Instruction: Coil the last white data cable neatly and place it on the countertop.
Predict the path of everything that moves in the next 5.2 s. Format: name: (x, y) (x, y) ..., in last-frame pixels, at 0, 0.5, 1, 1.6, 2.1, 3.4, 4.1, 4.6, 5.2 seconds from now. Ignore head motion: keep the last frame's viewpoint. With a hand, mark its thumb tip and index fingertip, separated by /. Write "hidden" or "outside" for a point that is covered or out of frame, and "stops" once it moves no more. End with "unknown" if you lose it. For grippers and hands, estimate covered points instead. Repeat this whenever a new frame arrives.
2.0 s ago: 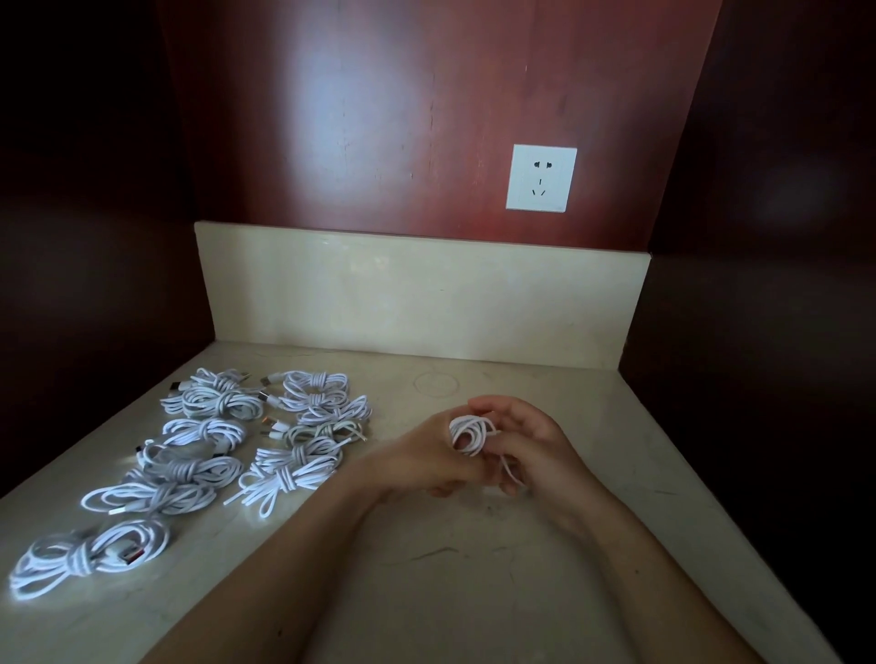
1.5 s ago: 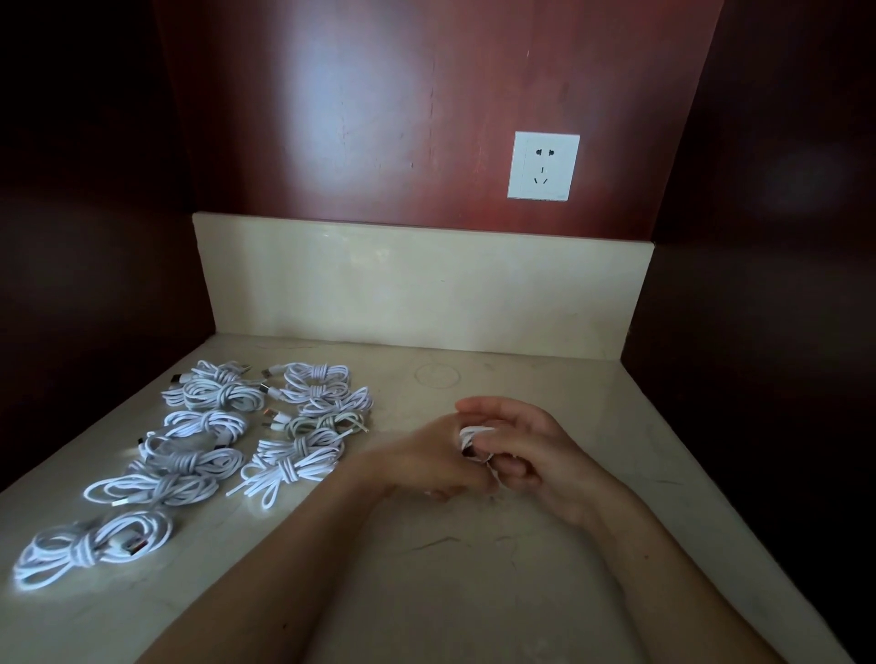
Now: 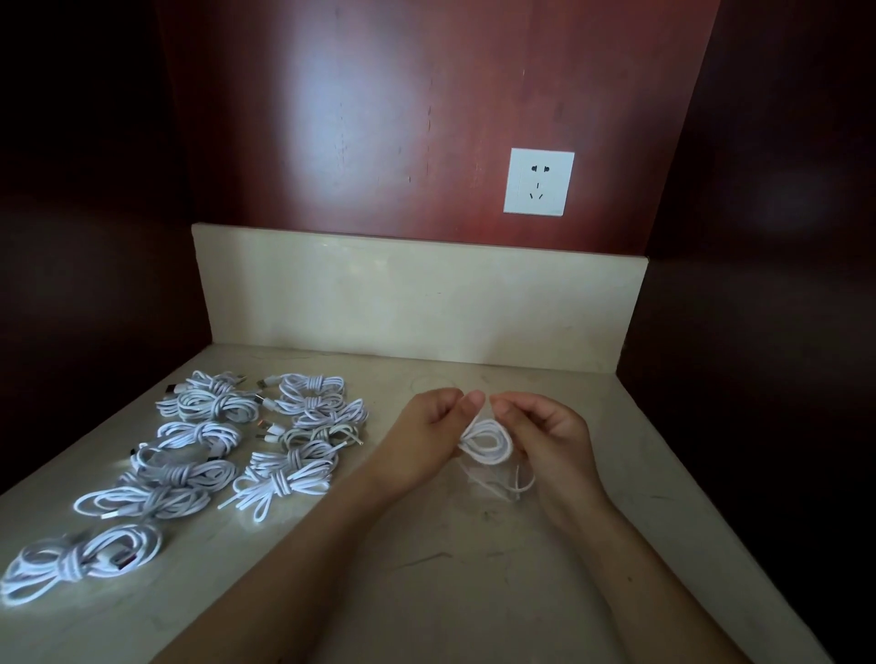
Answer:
white data cable: (483, 442) (444, 411) (480, 444) (451, 425) (469, 433) (479, 429) (456, 427) (465, 459) (483, 442)
left hand: (480, 393)/(459, 430) (437, 366)/(418, 398) (474, 376)/(462, 421) (450, 379)/(430, 408) (452, 366)/(448, 410) (445, 374)/(457, 365) (433, 373)/(443, 359) (452, 399)/(471, 367) (456, 394)/(466, 351)
right hand: (495, 405)/(490, 401) (436, 450)/(454, 472) (482, 407)/(478, 419) (450, 442)/(450, 454) (466, 421)/(462, 444) (490, 422)/(479, 427) (437, 464)/(445, 489) (459, 435)/(463, 442) (484, 413)/(481, 419)

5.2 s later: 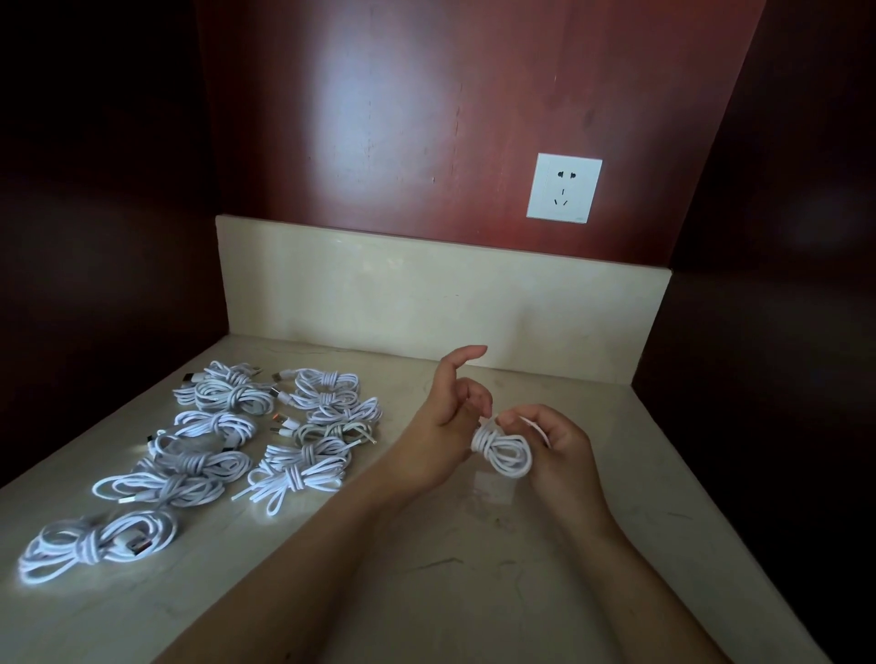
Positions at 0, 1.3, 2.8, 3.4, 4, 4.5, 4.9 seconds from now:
white data cable: (500, 449) (492, 451) (487, 417) (476, 423) (468, 429) (481, 435) (475, 432)
left hand: (474, 399)/(486, 356) (479, 402)/(499, 367) (460, 399)/(489, 401) (450, 395)/(472, 395) (449, 402)/(461, 420) (486, 395)/(491, 397) (472, 389)/(486, 386)
right hand: (501, 419)/(498, 426) (497, 414)/(493, 428) (500, 417)/(499, 407) (488, 426)/(491, 411) (492, 428)/(483, 410) (496, 428)/(512, 429) (495, 432)/(486, 432)

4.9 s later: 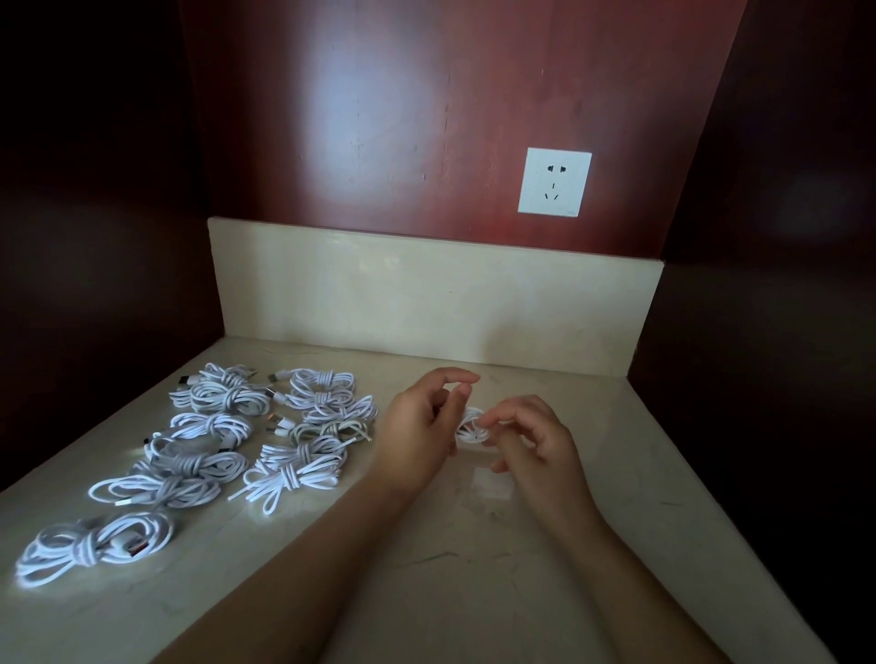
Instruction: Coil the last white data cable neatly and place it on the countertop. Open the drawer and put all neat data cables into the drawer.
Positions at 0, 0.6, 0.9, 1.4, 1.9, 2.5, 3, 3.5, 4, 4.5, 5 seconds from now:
white data cable: (469, 427) (477, 426) (495, 426) (473, 442) (398, 478) (314, 504) (313, 493) stops
left hand: (465, 384)/(478, 381) (472, 385)/(469, 419) (517, 425)/(492, 444) (501, 452)/(489, 448) (393, 502)/(408, 473) (282, 518)/(295, 520) (265, 552)/(276, 539) outside outside outside outside
right hand: (488, 426)/(479, 426) (490, 415)/(488, 417) (530, 404)/(528, 406) (489, 435)/(483, 424) (419, 486)/(420, 470) (350, 517)/(324, 522) (351, 588)/(354, 568) outside outside outside outside

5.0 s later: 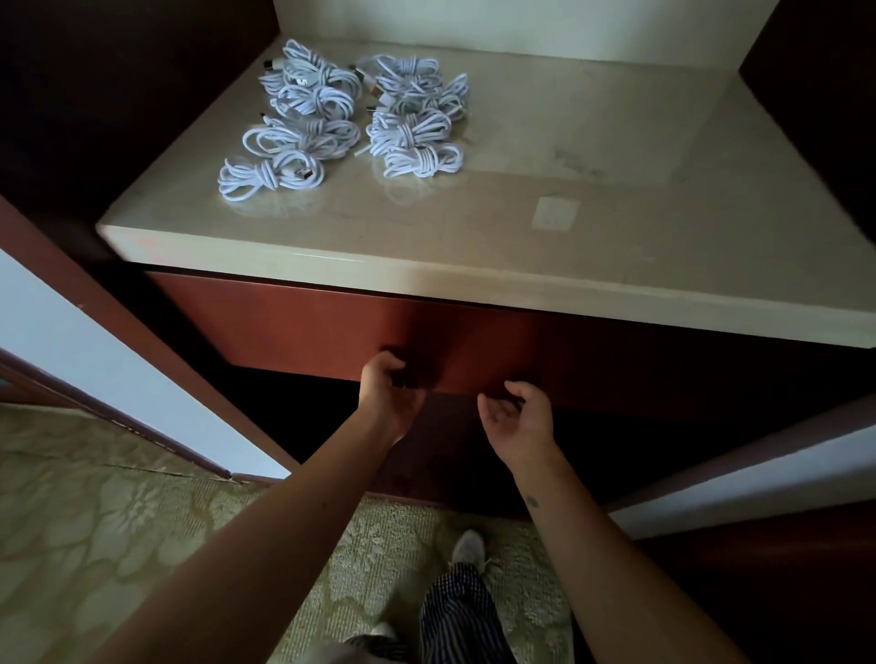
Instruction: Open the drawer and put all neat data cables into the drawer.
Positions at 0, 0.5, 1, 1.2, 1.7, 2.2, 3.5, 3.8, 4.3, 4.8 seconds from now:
white data cable: (423, 160) (423, 160) (423, 160) (423, 160) (423, 160) (423, 160) (423, 166) (399, 172) (347, 354) (346, 393)
red-brown wooden drawer: (465, 349) (457, 392) (440, 440) (446, 420) (445, 432) (439, 411) stops
coiled white data cable: (271, 174) (271, 174) (271, 174) (271, 174) (271, 174) (271, 174) (289, 182) (250, 169) (254, 370) (254, 416)
left hand: (408, 369)/(413, 362) (400, 415)/(404, 414) (400, 391)/(422, 386) (410, 397)/(421, 367) (393, 499)/(400, 482) (401, 484)/(407, 464) (288, 197)/(290, 167) (258, 187)/(260, 147) (249, 384)/(263, 358) (245, 430)/(256, 404)
right hand: (496, 387)/(500, 385) (472, 445)/(463, 436) (482, 403)/(479, 363) (469, 411)/(476, 374) (454, 513)/(459, 480) (428, 474)/(436, 459) (425, 177)/(414, 143) (388, 182)/(387, 152) (322, 369)/(325, 346) (323, 407)/(323, 383)

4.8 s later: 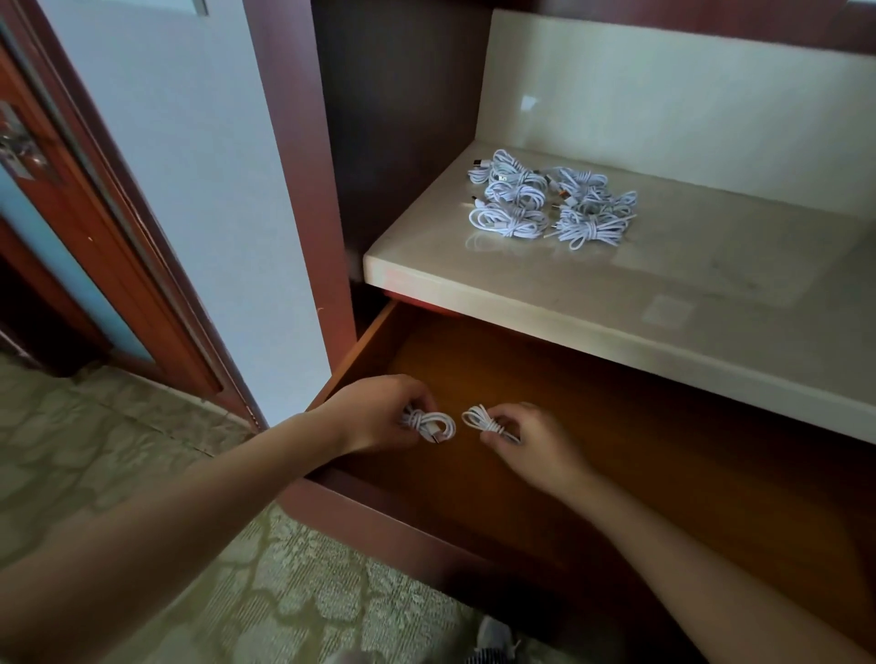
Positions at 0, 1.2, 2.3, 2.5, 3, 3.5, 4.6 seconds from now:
white data cable: (490, 424) (449, 423) stops
coiled white data cable: (506, 223) (506, 223) (525, 221) (520, 225) (532, 291) (491, 419) (472, 430)
coiled white data cable: (590, 231) (590, 231) (583, 239) (587, 246) (601, 336) (543, 427) (502, 439)
left hand: (424, 432)/(435, 413) (427, 410)/(453, 387) (514, 237)/(518, 207) (513, 238)/(506, 208) (538, 301)/(524, 285) (503, 412)/(488, 398) (532, 287)/(503, 294)
right hand: (481, 430)/(479, 411) (457, 416)/(458, 416) (597, 248)/(591, 230) (596, 251)/(591, 231) (588, 328)/(588, 323) (529, 420)/(535, 422) (549, 332)/(541, 338)

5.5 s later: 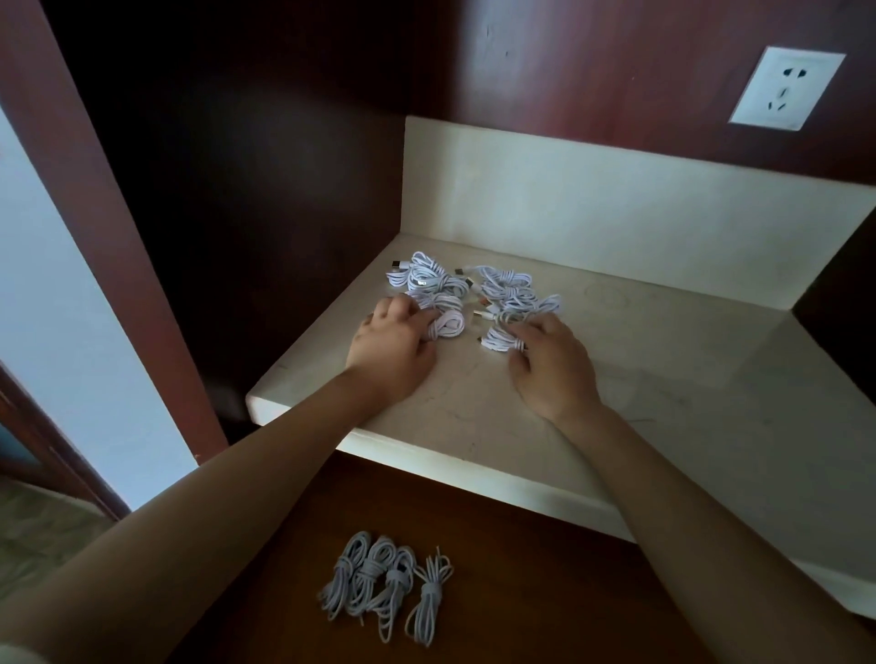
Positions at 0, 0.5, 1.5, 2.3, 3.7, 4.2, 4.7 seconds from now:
coiled white data cable: (442, 323) (473, 377) (462, 612) (460, 596) (460, 596) (460, 596) hidden
coiled white data cable: (506, 340) (538, 410) (509, 622) (490, 623) stops
coiled white data cable: (438, 300) (438, 300) (438, 300) (438, 300) (442, 317) (522, 499) (544, 621)
coiled off-white data cable: (516, 316) (516, 316) (516, 316) (516, 316) (528, 332) (597, 507) (633, 640)
left hand: (431, 337)/(436, 306) (470, 399)/(468, 369) (481, 603)/(462, 572) (485, 491)/(488, 501) (433, 321)/(436, 308) (533, 516)/(531, 485) (569, 612)/(538, 614)
right hand: (517, 355)/(510, 330) (544, 419)/(537, 394) (498, 595)/(515, 618) (501, 527)/(493, 523) (533, 345)/(531, 325) (588, 516)/(577, 490) (615, 628)/(617, 627)

